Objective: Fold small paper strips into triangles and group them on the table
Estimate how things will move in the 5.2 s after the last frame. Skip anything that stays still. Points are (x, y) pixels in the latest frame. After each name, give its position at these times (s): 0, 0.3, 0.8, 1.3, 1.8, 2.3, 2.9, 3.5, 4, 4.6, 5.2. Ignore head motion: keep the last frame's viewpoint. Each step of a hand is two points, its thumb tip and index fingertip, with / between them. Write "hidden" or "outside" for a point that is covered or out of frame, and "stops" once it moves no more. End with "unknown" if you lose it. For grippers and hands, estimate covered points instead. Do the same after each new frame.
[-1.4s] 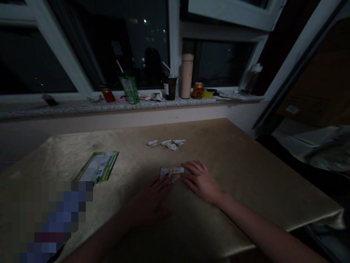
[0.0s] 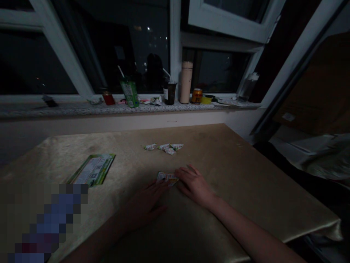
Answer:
small printed paper strip: (167, 178) (166, 180) (165, 183) (166, 184) (167, 184) (168, 187) (173, 184) (174, 184) (174, 186) (176, 188) (178, 187)
left hand: (164, 207)/(171, 186) (164, 200)/(171, 188) (158, 198)/(171, 192) (164, 201)/(171, 192) (155, 187)/(161, 184) (156, 186)/(158, 182) (159, 188)/(163, 185) (170, 212)/(176, 187) (169, 211)/(176, 188) (169, 217)/(178, 192) (168, 213)/(177, 192)
right hand: (179, 186)/(174, 176) (178, 186)/(174, 185) (175, 194)/(172, 188) (177, 191)/(171, 190) (178, 189)/(172, 187) (178, 187)/(173, 188) (179, 185)/(174, 176) (180, 185)/(173, 182) (185, 187)/(174, 187) (181, 192)/(177, 192) (180, 196)/(187, 194)

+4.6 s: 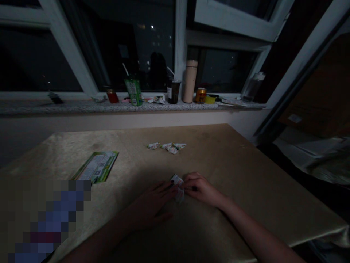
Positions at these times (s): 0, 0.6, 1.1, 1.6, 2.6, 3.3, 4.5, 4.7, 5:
left hand: (171, 216)/(180, 191) (170, 212)/(180, 191) (168, 215)/(177, 192) (166, 199)/(172, 185) (173, 223)/(181, 189) unknown
right hand: (183, 192)/(179, 191) (182, 195)/(190, 194) (181, 188)/(190, 189) (182, 185)/(186, 188) (183, 182)/(184, 185) (182, 184)/(183, 185) (187, 187)/(190, 184) stops

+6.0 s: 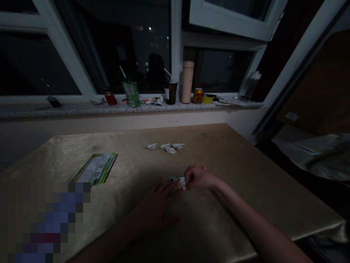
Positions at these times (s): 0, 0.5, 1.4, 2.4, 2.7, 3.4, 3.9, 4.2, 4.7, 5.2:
left hand: (176, 221)/(184, 191) (178, 222)/(185, 190) (174, 188)/(173, 183) (174, 189)/(173, 183) (174, 189)/(173, 184) (174, 190)/(173, 183) (172, 190)/(174, 183) (172, 190)/(174, 184) (171, 181)/(173, 174) (177, 186)/(183, 175)
right hand: (187, 189)/(187, 185) (186, 188)/(184, 187) (186, 191)/(183, 187) (179, 191)/(183, 186) (177, 190)/(184, 186) (180, 191)/(183, 186) (183, 192)/(186, 184) (188, 193)/(188, 185) (188, 193)/(187, 185) (182, 175)/(181, 174)

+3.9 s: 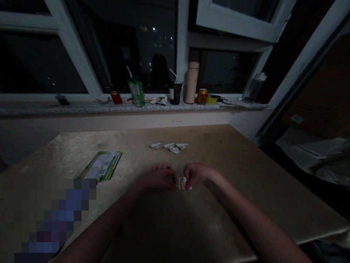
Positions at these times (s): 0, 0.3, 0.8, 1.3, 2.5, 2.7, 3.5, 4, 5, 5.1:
small printed paper strip: (182, 183) (183, 184) (182, 183) (183, 183) (183, 184) (183, 185) (178, 186) (179, 178) (176, 176) (176, 176)
left hand: (175, 189)/(177, 182) (175, 189)/(177, 183) (174, 180)/(176, 173) (180, 184)/(186, 175) (176, 189)/(183, 190) (175, 188)/(183, 190) (171, 183)/(175, 183) (168, 179)/(176, 177) (173, 202)/(179, 181) (172, 202)/(179, 181)
right hand: (186, 191)/(189, 184) (191, 192)/(190, 185) (191, 192)/(190, 184) (185, 175)/(184, 174) (187, 178)/(179, 180) (184, 179)/(181, 180) (178, 186)/(175, 176) (180, 176)/(178, 169) (184, 174)/(180, 169) (185, 178)/(179, 176)

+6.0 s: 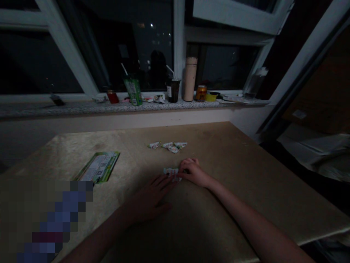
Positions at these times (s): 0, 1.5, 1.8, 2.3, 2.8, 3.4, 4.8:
left hand: (171, 206)/(178, 182) (170, 205)/(176, 179) (172, 207)/(179, 182) (172, 206)/(178, 180) (174, 212)/(179, 181) (176, 214)/(180, 182) (170, 204)/(178, 184)
right hand: (177, 175)/(180, 175) (179, 171)/(181, 172) (179, 170)/(182, 172) (180, 170)/(181, 172) (180, 170)/(182, 172) (181, 178)/(177, 174) (182, 190)/(177, 183)

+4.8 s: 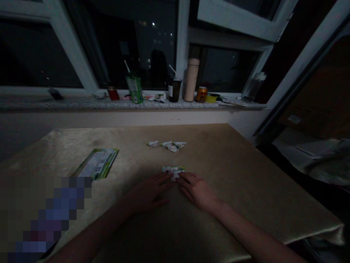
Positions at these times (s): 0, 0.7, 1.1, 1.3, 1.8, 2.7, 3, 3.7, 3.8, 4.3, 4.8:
right hand: (181, 188)/(175, 181) (181, 186)/(177, 179) (182, 185)/(178, 177) (183, 184)/(179, 177) (182, 183)/(180, 175) (184, 179)/(184, 172) (184, 180)/(184, 171) (184, 180)/(184, 171) (184, 180)/(183, 170) (183, 181)/(182, 172) (182, 173)/(181, 163)

